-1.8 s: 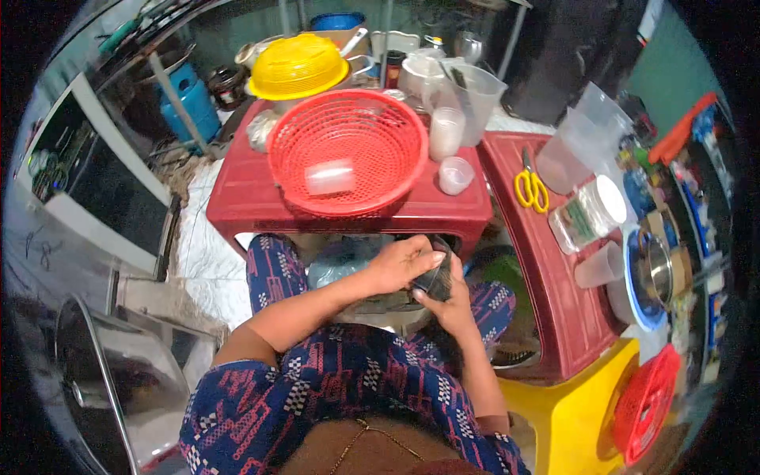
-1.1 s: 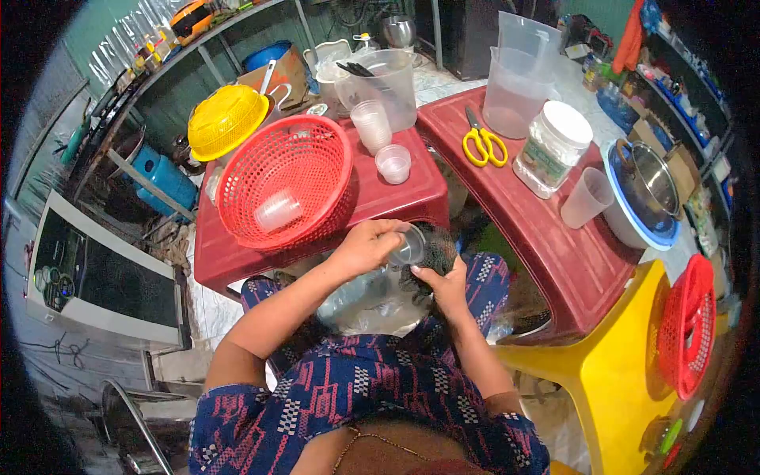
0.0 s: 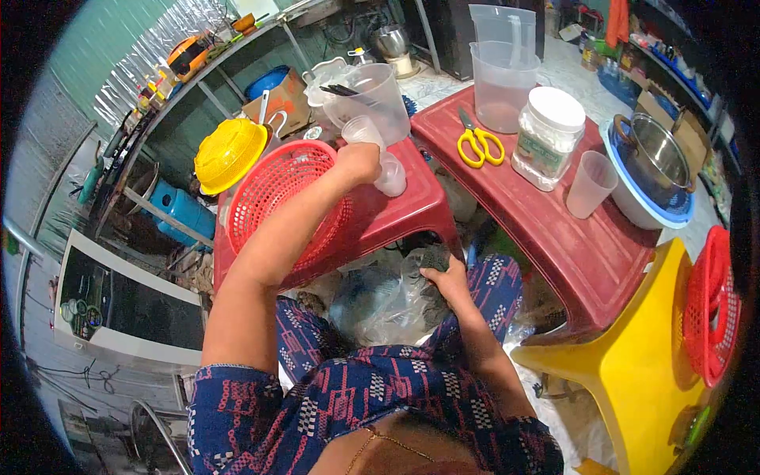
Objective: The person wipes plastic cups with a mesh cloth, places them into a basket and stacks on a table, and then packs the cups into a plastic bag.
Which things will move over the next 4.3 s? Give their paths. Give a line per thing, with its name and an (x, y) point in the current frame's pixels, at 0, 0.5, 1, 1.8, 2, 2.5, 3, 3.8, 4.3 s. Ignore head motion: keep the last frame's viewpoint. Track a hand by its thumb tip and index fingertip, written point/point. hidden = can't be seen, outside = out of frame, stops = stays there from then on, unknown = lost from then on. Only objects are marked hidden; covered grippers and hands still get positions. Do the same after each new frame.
dark mesh cloth: (435, 266) (428, 265) (431, 271) (426, 274) (424, 274) (424, 275) (424, 278) (390, 250) (411, 306)
small clear plastic cup: hidden hidden hidden (288, 224) (290, 225) (293, 223) (295, 217) (385, 249) (403, 257)
left hand: (371, 164)/(367, 161) (401, 167)/(375, 167) (311, 207)/(315, 195) (298, 236)/(294, 223) (299, 231)/(298, 219) (301, 230)/(297, 217) (303, 222)/(303, 209) (372, 236)/(391, 229) (400, 285)/(399, 277)
right hand: (423, 270)/(427, 256) (418, 274)/(422, 257) (424, 280)/(428, 263) (418, 289)/(421, 274) (417, 290)/(422, 274) (417, 290)/(422, 274) (419, 292)/(421, 273) (380, 268)/(386, 233) (434, 235)/(415, 233)

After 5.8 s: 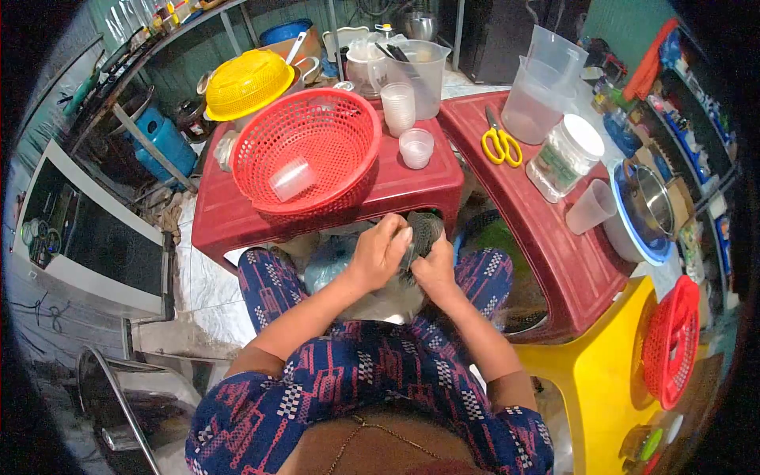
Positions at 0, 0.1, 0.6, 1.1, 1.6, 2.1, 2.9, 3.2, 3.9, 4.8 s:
dark mesh cloth: (423, 235) (421, 240) (424, 238) (417, 246) (443, 227) (434, 255) (431, 249) (432, 251) (425, 251) (425, 252)
small clear plastic cup: (407, 247) (410, 243) (411, 246) (408, 243) (416, 228) (438, 147) (412, 143) stops
left hand: (409, 236)/(404, 230) (406, 222)/(405, 236) (411, 233)/(408, 236) (410, 228)/(410, 251) (428, 245)/(413, 226) (433, 134)/(411, 138) (397, 135)/(394, 131) (404, 136)/(399, 130) (310, 178)/(296, 165) (305, 171)/(311, 161)
right hand: (407, 245)/(415, 221) (411, 246)/(415, 224) (415, 248)/(419, 227) (408, 256)/(405, 233) (432, 239)/(433, 224) (436, 258)/(436, 247) (431, 257)/(430, 246) (432, 258)/(430, 245) (424, 261)/(423, 250) (424, 262)/(425, 250)

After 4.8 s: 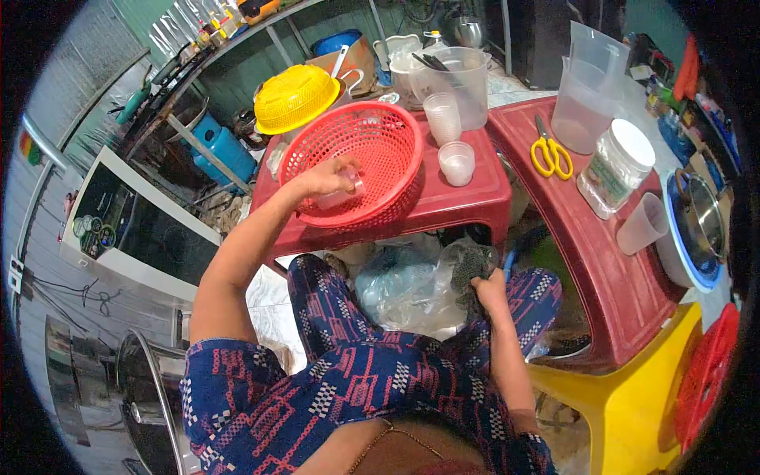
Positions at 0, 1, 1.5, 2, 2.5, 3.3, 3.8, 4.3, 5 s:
dark mesh cloth: (471, 268) (488, 256) (503, 242) (485, 253) (483, 284) (464, 260) (486, 240) (456, 269) (480, 271)
small clear plastic cup: (350, 183) (442, 198) (481, 262) (467, 236) (473, 246) (447, 260) (452, 245) (444, 263) (439, 269)
left hand: (351, 184)/(358, 174) (419, 189)/(437, 201) (472, 285)/(476, 269) (460, 252)/(471, 246) (451, 244)/(470, 246) (450, 247)/(460, 234) (455, 249)/(456, 227) (441, 238)/(453, 242) (441, 238)/(447, 253)
right hand: (469, 278)/(471, 266) (487, 255)/(499, 224) (505, 235)/(494, 233) (471, 262)/(478, 245) (504, 255)/(487, 250) (462, 264)/(474, 237) (472, 272)/(488, 243) (426, 304)/(439, 264) (463, 293)/(478, 256)

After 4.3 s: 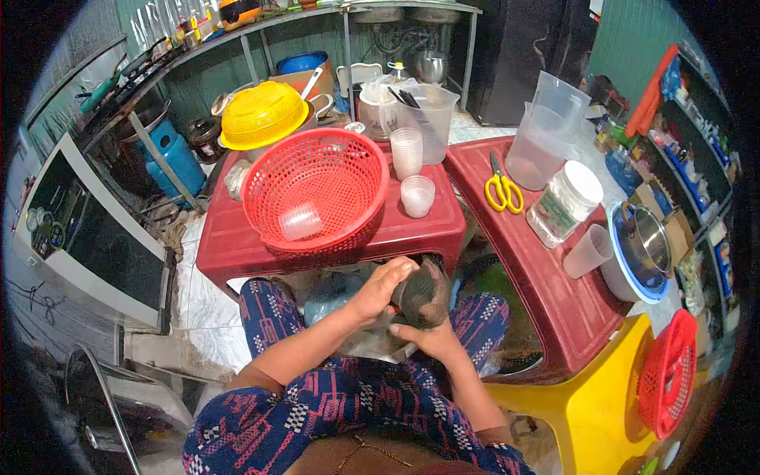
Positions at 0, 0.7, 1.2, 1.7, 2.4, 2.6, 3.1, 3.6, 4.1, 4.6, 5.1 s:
dark mesh cloth: (422, 294) (442, 296) (447, 293) (431, 318) (428, 307) (430, 304) (426, 304) (418, 305) (410, 315) (413, 317) (415, 312)
small clear plastic cup: (410, 289) (405, 294) (415, 300) (425, 292) (423, 177) (419, 179) (420, 189) stops
small clear plastic cup: hidden hidden hidden hidden hidden hidden hidden hidden (309, 219) (313, 214) (330, 179)
left hand: (409, 266)/(417, 269) (409, 266)/(412, 280) (424, 283)/(422, 298) (432, 300)/(424, 277) (411, 161)/(409, 158) (407, 163)/(402, 160) (408, 173)/(403, 170) (382, 155)/(381, 146) (314, 228)/(309, 209) (312, 223)/(318, 203) (324, 180)/(315, 190)
right hand: (394, 327)/(406, 289) (427, 317)/(439, 283) (427, 299)/(431, 287) (425, 295)/(429, 283) (441, 283)/(442, 277) (437, 284)/(441, 278) (429, 284)/(429, 280) (432, 286)/(426, 291) (415, 296)/(414, 299) (416, 300)/(415, 299) (424, 303)/(429, 285)

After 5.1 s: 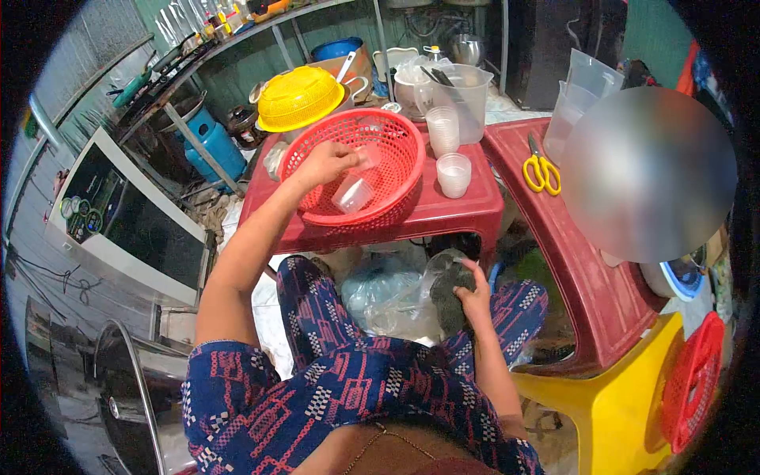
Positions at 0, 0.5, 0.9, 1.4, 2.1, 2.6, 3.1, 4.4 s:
dark mesh cloth: (450, 292) (473, 238) (486, 297) (472, 288) (457, 279) (451, 297) (455, 311) (457, 307)
small clear plastic cup: (366, 157) (465, 200) (484, 257) (470, 253) (456, 253) (458, 279) (459, 282) (453, 267)
left hand: (360, 158)/(352, 168) (449, 220)/(457, 221) (470, 281)/(469, 266) (461, 279)/(459, 267) (459, 260)/(454, 238) (456, 265)/(454, 277) (464, 278)/(457, 264) (458, 278)/(456, 249)
right hand: (459, 284)/(465, 265) (455, 252)/(467, 226) (516, 237)/(504, 234) (509, 252)/(493, 242) (471, 270)/(475, 236) (462, 278)/(470, 264) (455, 276)/(463, 264) (461, 273)/(466, 265)

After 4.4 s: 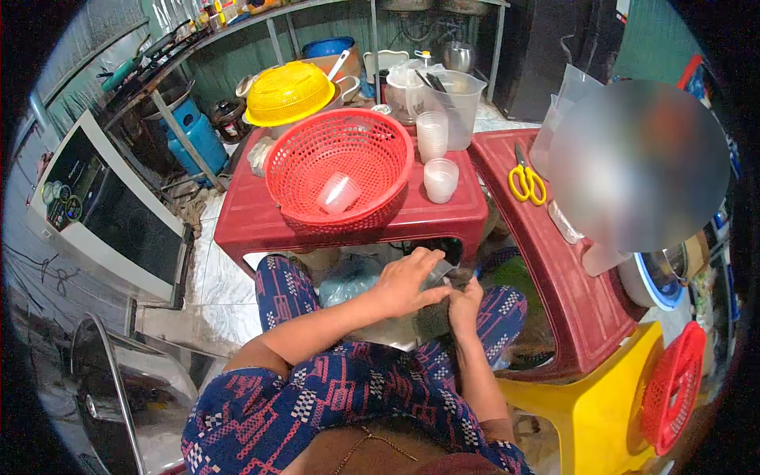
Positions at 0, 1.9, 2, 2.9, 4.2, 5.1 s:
dark mesh cloth: (439, 311) (462, 306) (461, 307) (451, 315) (451, 317) (458, 307)
small clear plastic cup: hidden hidden hidden hidden (326, 194) (373, 149)
stack of clear plastic cups: (338, 192) (338, 192) (338, 192) (338, 192) (319, 202) (344, 194)
left hand: (442, 283)/(442, 254) (620, 224)/(634, 253) (644, 259)/(645, 272) (353, 178)/(349, 165) (337, 197)/(336, 188) (358, 155)/(361, 162)
right hand: (444, 278)/(449, 270) (457, 297)/(455, 283) (455, 305)/(454, 293) (460, 298)/(458, 287) (462, 301)/(460, 287) (461, 291)/(464, 281)

